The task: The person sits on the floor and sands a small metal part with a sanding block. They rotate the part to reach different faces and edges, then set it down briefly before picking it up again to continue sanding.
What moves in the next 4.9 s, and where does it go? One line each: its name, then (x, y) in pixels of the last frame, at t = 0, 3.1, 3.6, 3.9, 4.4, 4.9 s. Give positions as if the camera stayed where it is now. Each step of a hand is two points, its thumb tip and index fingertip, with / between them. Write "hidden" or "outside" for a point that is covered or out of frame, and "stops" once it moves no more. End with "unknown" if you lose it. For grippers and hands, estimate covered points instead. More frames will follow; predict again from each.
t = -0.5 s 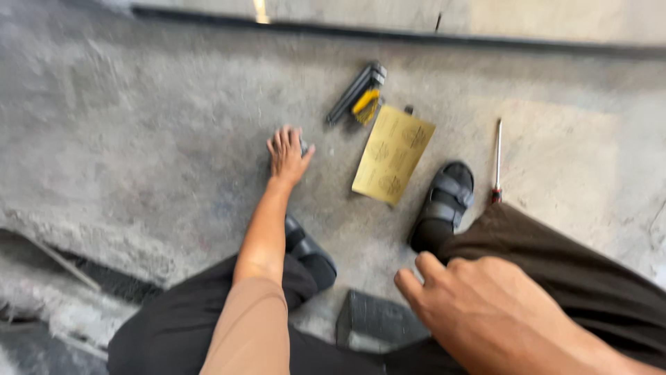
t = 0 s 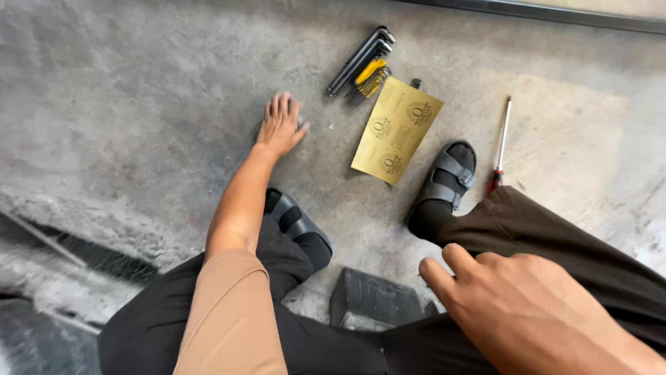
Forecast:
gray cast metal bracket: (297, 123) hidden (331, 267) (348, 254) (342, 316) (341, 372)
folded dark sandpaper: hidden (408, 101) (487, 130) (561, 178) (533, 216) (512, 226)
right hand: (473, 301)/(458, 276) (409, 136)/(404, 82) (503, 100)/(460, 15) (574, 179)/(510, 62) (533, 219)/(509, 160) (515, 237)/(486, 174)

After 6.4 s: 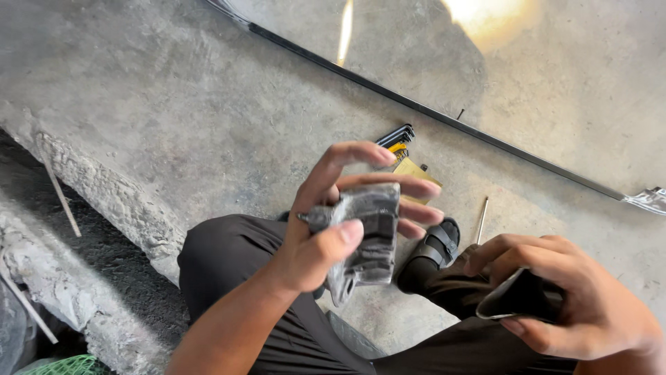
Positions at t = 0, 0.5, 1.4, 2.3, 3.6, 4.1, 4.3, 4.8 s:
gray cast metal bracket: (362, 240) (365, 223) (370, 171) (420, 280) (376, 244) (355, 246) (360, 256) (362, 265)
folded dark sandpaper: (518, 297) (445, 311) (482, 246) outside (449, 360) outside (473, 354) (439, 309)
left hand: (372, 218)/(394, 157) (347, 184)/(377, 147) (354, 157)/(376, 108) (376, 334)/(428, 211) (319, 236)/(382, 196) (366, 255)/(386, 240) (371, 273)/(389, 253) (391, 285)/(390, 263)
right hand: (506, 323)/(485, 294) (450, 342)/(432, 310) (488, 265)/(478, 231) (545, 371)/(537, 301) (432, 371)/(513, 335) outside/(524, 366) (476, 359)/(515, 308) (410, 306)/(440, 278)

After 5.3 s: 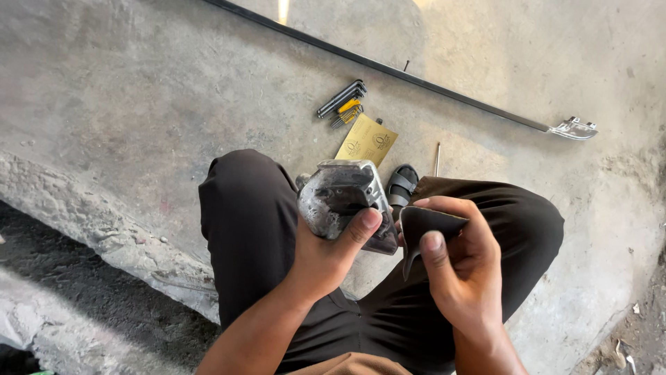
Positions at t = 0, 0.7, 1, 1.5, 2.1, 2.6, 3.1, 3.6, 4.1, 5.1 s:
gray cast metal bracket: (344, 203) (347, 204) (341, 207) (357, 205) outside (387, 19) (384, 32) (394, 43) (384, 35) (388, 42)
folded dark sandpaper: (425, 229) (432, 231) (425, 244) (433, 229) (430, 122) (428, 53) (428, 61) (436, 72) (440, 77) (448, 78)
left hand: (374, 215)/(371, 195) (380, 217)/(375, 196) (378, 219)/(371, 199) (392, 209)/(386, 191) outside (407, 14)/(404, 20) (399, 32)/(397, 36) (407, 39)/(404, 47) (406, 39)/(401, 42) (414, 45)/(406, 45)
right hand: (418, 231)/(426, 206) (408, 232)/(430, 206) (398, 238)/(421, 216) (409, 222)/(431, 200) (377, 37)/(386, 23) (394, 55)/(400, 48) (406, 63)/(408, 63) (414, 70)/(412, 76) (422, 70)/(418, 83) (430, 70)/(441, 68)

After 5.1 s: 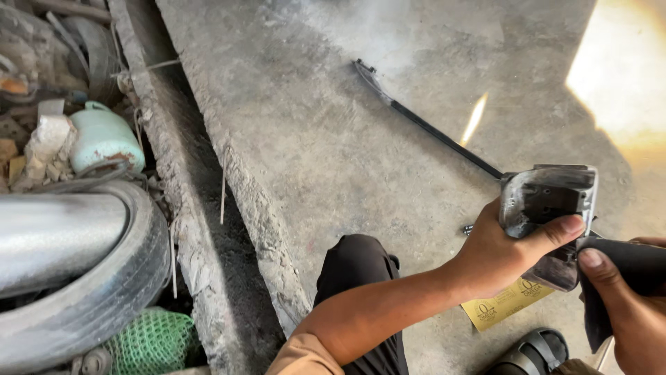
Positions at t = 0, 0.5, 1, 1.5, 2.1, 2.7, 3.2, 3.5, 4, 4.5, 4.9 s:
gray cast metal bracket: (548, 217) (530, 233) (489, 234) (488, 236) (490, 234) (500, 243) (516, 258) (508, 252) (499, 241) (511, 247) (497, 242)
folded dark sandpaper: (622, 271) (607, 292) (569, 312) (572, 309) (584, 317) (585, 320) (601, 325) (603, 338) (589, 335) (604, 330) (589, 336)
left hand: (575, 233)/(570, 224) (551, 241)/(552, 233) (516, 249)/(520, 235) (513, 249)/(516, 236) (519, 255)/(518, 240) (532, 270)/(533, 248) (544, 282)/(544, 247) (536, 272)/(540, 259) (532, 264)/(535, 252) (541, 265)/(541, 261) (531, 266)/(535, 250)
right hand: (598, 254)/(617, 255) (571, 274)/(602, 270) (531, 291)/(569, 290) (530, 289)/(565, 288) (541, 296)/(583, 299) (546, 307)/(593, 304) (555, 302)/(613, 307) (550, 304)/(620, 318) (549, 301)/(620, 319) (552, 300)/(622, 318) (548, 304)/(617, 318)

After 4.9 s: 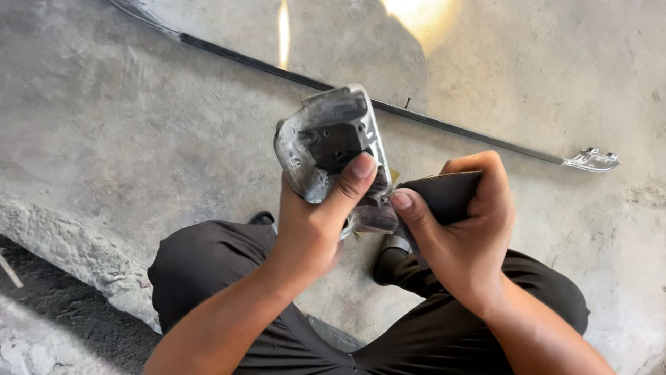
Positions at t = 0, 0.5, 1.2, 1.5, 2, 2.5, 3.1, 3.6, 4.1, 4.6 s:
gray cast metal bracket: (333, 154) (348, 158) (326, 153) (337, 155) (361, 167) (381, 184) (363, 162) (357, 159) (375, 167) (377, 168)
folded dark sandpaper: (437, 200) (444, 194) (433, 208) (435, 207) (449, 178) (466, 153) (443, 153) (439, 159) (440, 137) (437, 129)
left hand: (370, 163)/(370, 144) (377, 161)/(378, 155) (365, 165)/(366, 149) (372, 163)/(375, 151) (384, 176)/(392, 168) (403, 181)/(401, 148) (391, 164)/(398, 148) (394, 170)/(398, 150) (392, 165)/(395, 150) (388, 163)/(384, 140)
right hand: (400, 190)/(450, 173) (402, 189)/(450, 177) (394, 202)/(438, 175) (399, 192)/(443, 174) (416, 164)/(457, 154) (418, 150)/(456, 142) (410, 132)/(445, 128) (410, 132)/(444, 129) (404, 126)/(432, 130) (400, 123)/(426, 132)

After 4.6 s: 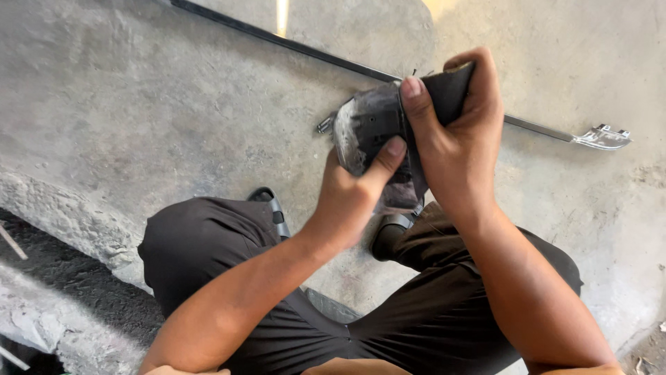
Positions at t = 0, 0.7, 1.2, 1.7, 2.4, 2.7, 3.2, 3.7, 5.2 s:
gray cast metal bracket: (377, 141) (336, 106) (328, 100) (333, 109) (333, 116) (331, 122) (360, 154) (379, 178) (377, 186)
folded dark sandpaper: (441, 99) (414, 137) (411, 153) (416, 153) (442, 170) (424, 176) (477, 123) (480, 113) (408, 219)
left hand: (389, 135)/(385, 111) (376, 114)/(378, 103) (359, 105)/(365, 100) (360, 114)/(365, 108) (349, 109)/(354, 105) (347, 123)/(356, 117) (370, 146)/(384, 148) (385, 160)/(400, 171) (356, 153)/(383, 199)
right hand: (401, 93)/(429, 102) (392, 102)/(417, 106) (385, 120)/(415, 127) (384, 129)/(416, 133) (412, 156)/(441, 146) (392, 163)/(421, 155) (436, 112)/(474, 110) (433, 131)/(476, 136) (368, 234)/(402, 202)

